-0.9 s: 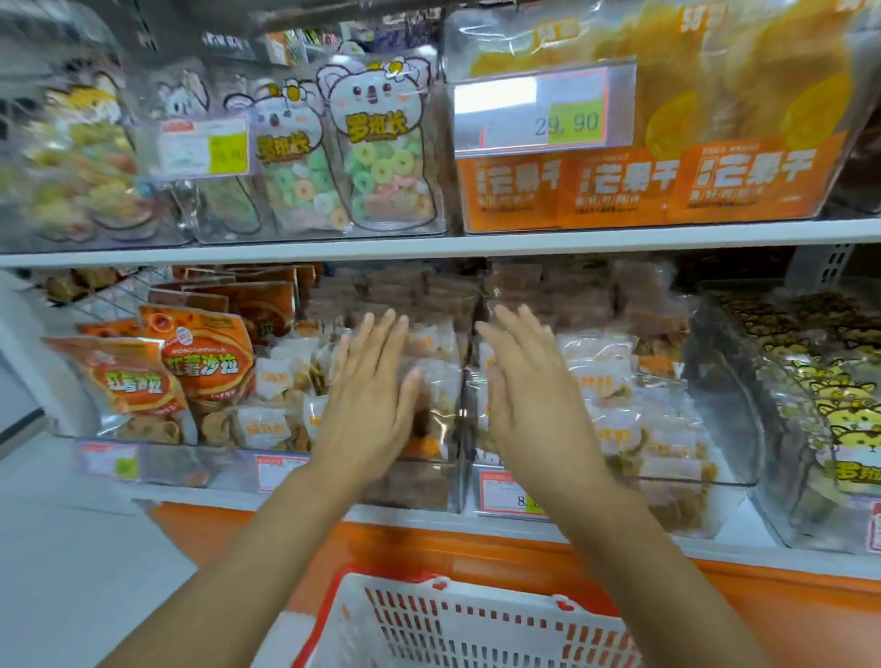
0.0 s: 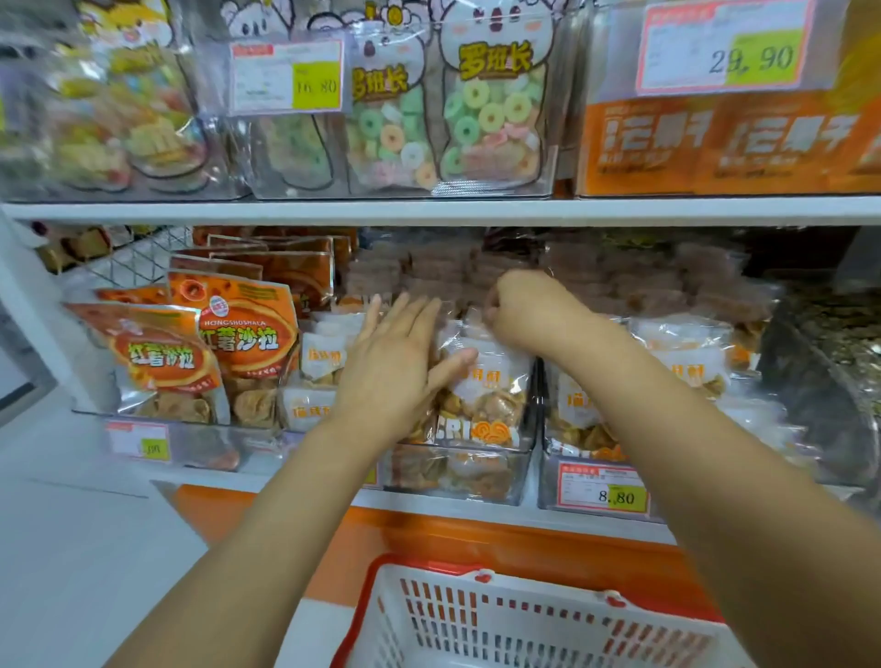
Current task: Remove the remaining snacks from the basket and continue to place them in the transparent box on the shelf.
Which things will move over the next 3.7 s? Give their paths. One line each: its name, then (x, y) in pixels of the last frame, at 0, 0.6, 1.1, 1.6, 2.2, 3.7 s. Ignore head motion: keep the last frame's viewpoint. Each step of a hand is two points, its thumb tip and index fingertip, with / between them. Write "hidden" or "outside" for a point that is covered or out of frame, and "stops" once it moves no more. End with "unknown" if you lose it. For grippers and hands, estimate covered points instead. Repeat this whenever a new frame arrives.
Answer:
clear cookie bag with white label: (482, 390) (500, 392) (505, 393) (479, 405) (465, 404) (484, 395)
clear cookie bag with white label: hidden (391, 408) (406, 399) (401, 405) (409, 396) (397, 412)
left hand: (472, 348)/(438, 292) (356, 364)/(351, 334) (390, 389)/(361, 334) (372, 368)/(359, 333) (395, 339)/(372, 297) (572, 434)/(574, 380)
right hand: (496, 308)/(495, 313) (392, 338)/(400, 315) (414, 362)/(429, 360) (395, 358)/(391, 344) (415, 325)/(442, 305) (677, 410)/(708, 420)

